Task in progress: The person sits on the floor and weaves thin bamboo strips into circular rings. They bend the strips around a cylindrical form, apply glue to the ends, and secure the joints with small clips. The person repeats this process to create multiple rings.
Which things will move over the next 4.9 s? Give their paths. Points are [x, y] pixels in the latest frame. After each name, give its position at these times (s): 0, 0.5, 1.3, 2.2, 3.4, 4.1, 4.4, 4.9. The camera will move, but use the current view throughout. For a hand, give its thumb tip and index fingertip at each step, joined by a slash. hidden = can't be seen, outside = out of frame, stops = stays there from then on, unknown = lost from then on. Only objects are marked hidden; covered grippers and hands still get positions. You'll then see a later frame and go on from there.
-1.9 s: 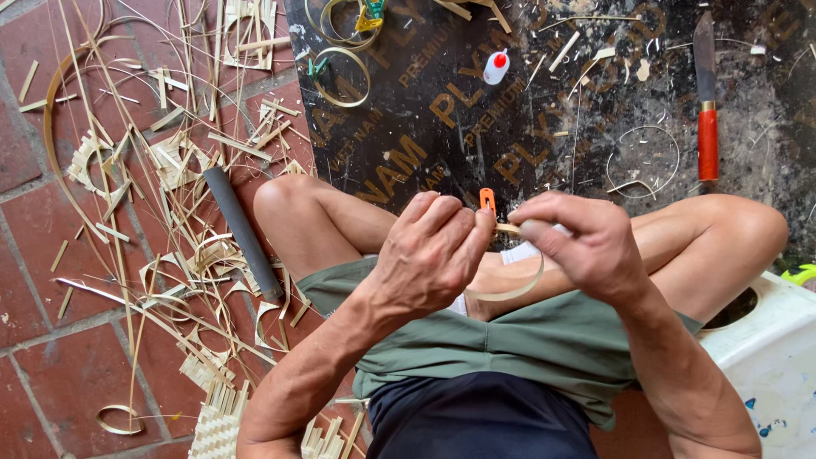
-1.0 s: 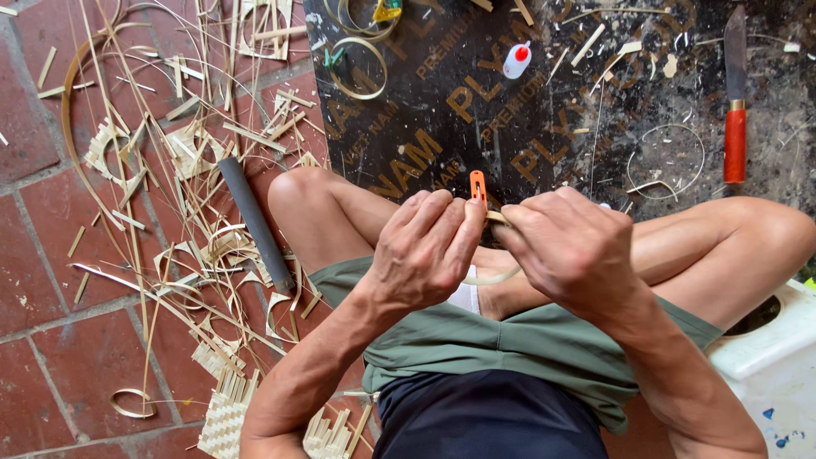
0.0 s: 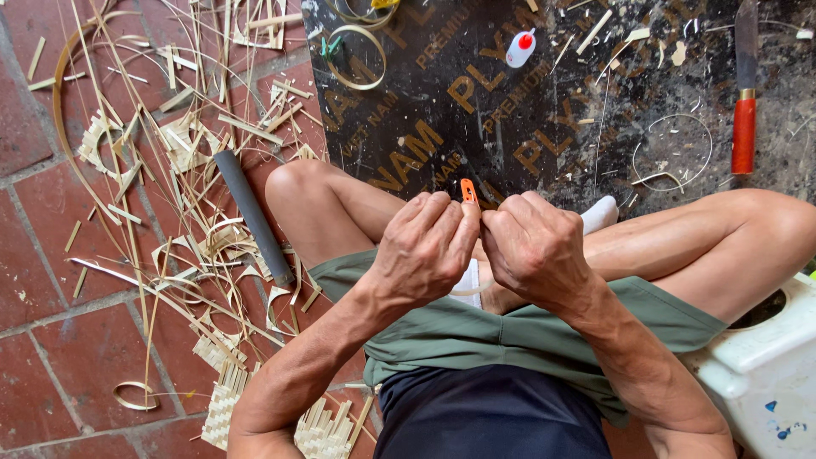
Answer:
orange clip: [468, 191] [452, 191] [447, 188] [443, 154] outside stops
bamboo ring: [479, 255] [466, 250] [458, 239] [418, 161] hidden hidden hidden hidden
left hand: [466, 234]/[470, 200] [453, 234]/[454, 197] [451, 220]/[454, 191] [433, 158]/[444, 160] [438, 144]/[438, 147] [438, 148]/[441, 156] [447, 150]/[451, 157] [463, 147]/[465, 158]
right hand: [482, 224]/[490, 226] [483, 223]/[480, 209] [471, 220]/[478, 222] [459, 181]/[460, 147] outside outside outside outside

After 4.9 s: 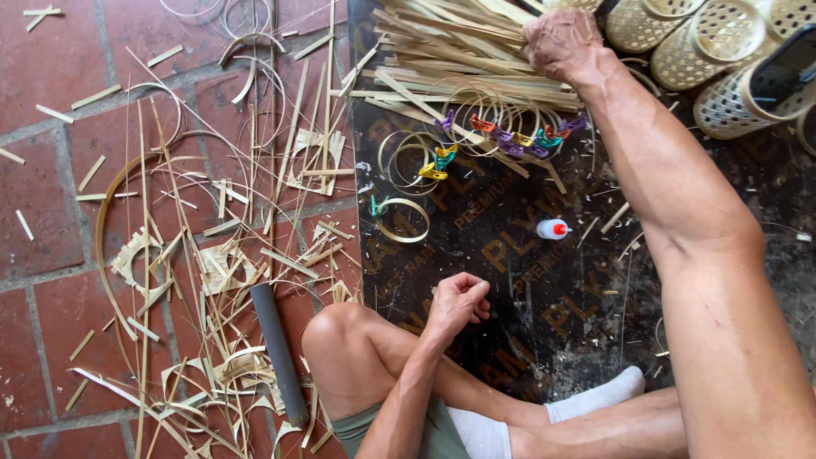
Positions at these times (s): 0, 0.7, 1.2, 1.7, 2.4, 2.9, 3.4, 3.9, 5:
gray plastic pipe: [279, 354] [279, 354] [279, 354] [279, 354] [279, 354] [279, 354] [279, 354] [279, 354] [272, 318]
greenish bamboo strips: hidden [561, 211] [495, 297] [489, 285] [482, 319] [507, 324] [511, 331] [505, 331] [542, 296]
pale bamboo strips: hidden [581, 235] [514, 285] [542, 307] stops
left hand: [486, 282]/[486, 290] [481, 277]/[481, 282] [469, 293]/[465, 289] [492, 341]/[477, 338] [446, 274]/[453, 264] [467, 291]/[482, 280] [466, 309]/[446, 273] [463, 306]/[449, 277] [299, 322]/[255, 316]
right hand: [527, 37]/[535, 43] [625, 264]/[618, 252] [551, 285]/[549, 276] [528, 308]/[532, 305] [522, 345]/[513, 327] [533, 351]/[529, 331] [540, 346]/[536, 358] [530, 356]/[513, 341] [500, 312]/[503, 306]

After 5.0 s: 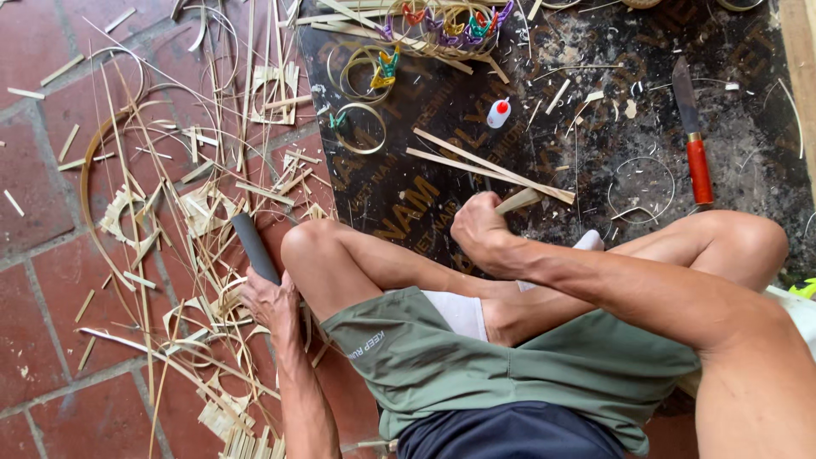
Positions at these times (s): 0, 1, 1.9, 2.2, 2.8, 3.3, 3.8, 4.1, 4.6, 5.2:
gray plastic pipe: [261, 261] [516, 201] [488, 214] [490, 221] [501, 246] [527, 333] [536, 238] [492, 206] [504, 221] [571, 324]
greenish bamboo strips: [513, 204] [639, 257] [645, 282] [636, 320] [616, 370] [600, 210] [403, 207] [551, 248] [572, 268] [541, 319]
left hand: [288, 263]/[245, 263] [502, 242]/[500, 208] [475, 239]/[489, 229] [467, 243]/[493, 242] [469, 261]/[518, 271] [491, 326]/[527, 381] [491, 258]/[511, 240] [489, 228]/[480, 191] [473, 239]/[491, 222] [526, 320]/[572, 373]
right hand: [476, 226]/[479, 221] [531, 251]/[531, 236] [581, 259]/[577, 255] [567, 277]/[574, 268] [571, 350]/[587, 332] [573, 262]/[563, 268] [539, 204]/[521, 203] [533, 268]/[554, 229] [645, 287]/[613, 273] [530, 261]/[510, 283]

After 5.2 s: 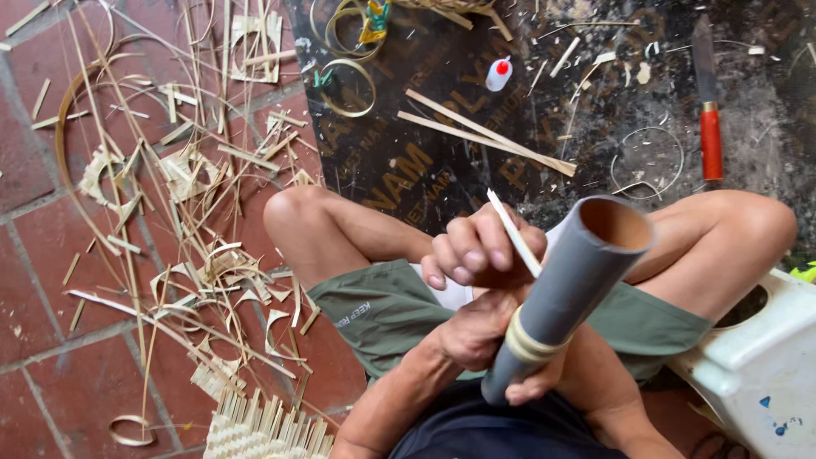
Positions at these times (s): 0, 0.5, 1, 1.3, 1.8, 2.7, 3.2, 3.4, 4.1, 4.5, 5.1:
gray plastic pipe: [558, 303] [428, 181] [479, 220] [490, 274] [454, 365] [446, 223] [463, 207] [469, 205] [455, 209] [381, 194] [394, 185]
greenish bamboo strips: [527, 300] [457, 198] [467, 232] [488, 282] [485, 256] [480, 222] [491, 221] [476, 233] [614, 50] stops
pale bamboo strips: [488, 136] [488, 136] [488, 136] [488, 136] [488, 136] [488, 136] [488, 136] [488, 136] [488, 136] [469, 119] [454, 122]
left hand: [512, 299]/[555, 354] [433, 197]/[436, 156] [440, 230]/[471, 240] [477, 268]/[519, 307] [480, 307]/[497, 369] [422, 223]/[461, 264] [437, 203]/[480, 234] [440, 200]/[480, 234] [434, 194]/[474, 221] [359, 198]/[404, 194] [373, 184]/[414, 181]
right hand: [519, 239]/[496, 262] [500, 222]/[496, 222] [508, 232]/[508, 239] [506, 289]/[481, 225] [436, 299]/[461, 303] [506, 258]/[515, 185] [516, 267]/[512, 221] [506, 273]/[491, 243] [583, 86]/[595, 96] [496, 148]/[504, 139] [503, 132]/[500, 128]

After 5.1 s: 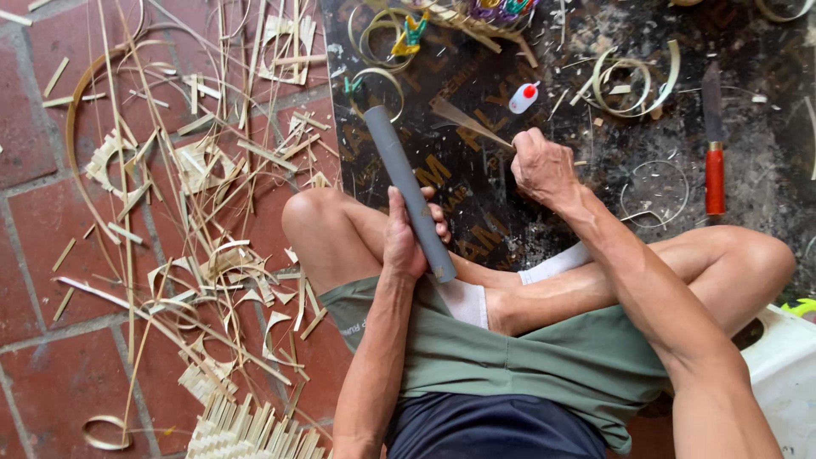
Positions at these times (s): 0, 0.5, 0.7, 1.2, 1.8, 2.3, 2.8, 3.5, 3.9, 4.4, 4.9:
gray plastic pipe: [409, 194] [435, 188] [440, 192] [509, 197] [483, 193] [503, 208] [582, 319] [510, 181] [553, 288] [501, 207] [499, 200]
pale bamboo strips: [491, 135] [632, 160] [638, 199] [654, 264] [682, 253] [680, 275] [608, 262] [628, 263] [610, 320] [507, 237] [524, 222]
left hand: [389, 191]/[429, 192] [418, 190]/[449, 185] [429, 195]/[450, 202] [490, 215]/[503, 223] [468, 213]/[483, 216] [473, 231]/[503, 243] [534, 313]/[562, 369] [475, 223]/[468, 185] [529, 313]/[592, 341] [475, 242]/[481, 199] [481, 236]/[474, 193]
right hand: [518, 152]/[515, 148] [576, 184]/[582, 189] [562, 180]/[544, 167] [566, 244]/[546, 222] [628, 259]/[617, 233] [684, 286]/[659, 277] [547, 246]/[525, 260] [605, 273]/[594, 255] [584, 279]/[554, 247] [598, 224]/[571, 238] [534, 246]/[534, 255]

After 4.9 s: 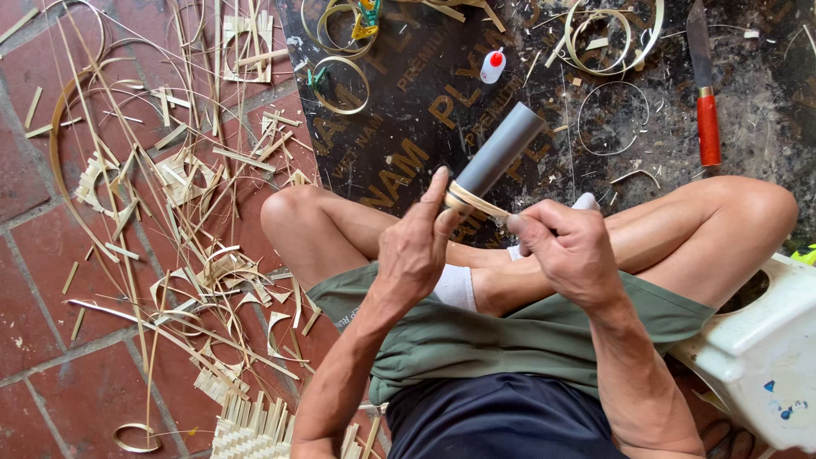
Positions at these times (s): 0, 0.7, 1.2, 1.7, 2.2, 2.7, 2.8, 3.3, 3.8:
gray plastic pipe: [474, 179] [487, 339] [494, 242] [499, 213] [446, 193] [447, 194] [447, 195] [450, 193] [441, 186]
pale bamboo strips: [474, 204] [478, 384] [499, 258] [515, 180] [611, 39] hidden hidden hidden [603, 43]
left hand: [460, 217]/[448, 174] [503, 312]/[523, 378] [459, 246]/[485, 283] [449, 195]/[500, 239] [428, 177]/[465, 194] [430, 181]/[466, 189] [429, 182]/[465, 190] [433, 181]/[470, 188] [419, 175]/[457, 175]
right hand: [515, 222]/[516, 231] [508, 396]/[449, 359] [522, 233]/[520, 156] [526, 221]/[532, 219] [581, 67]/[595, 79] outside outside outside outside

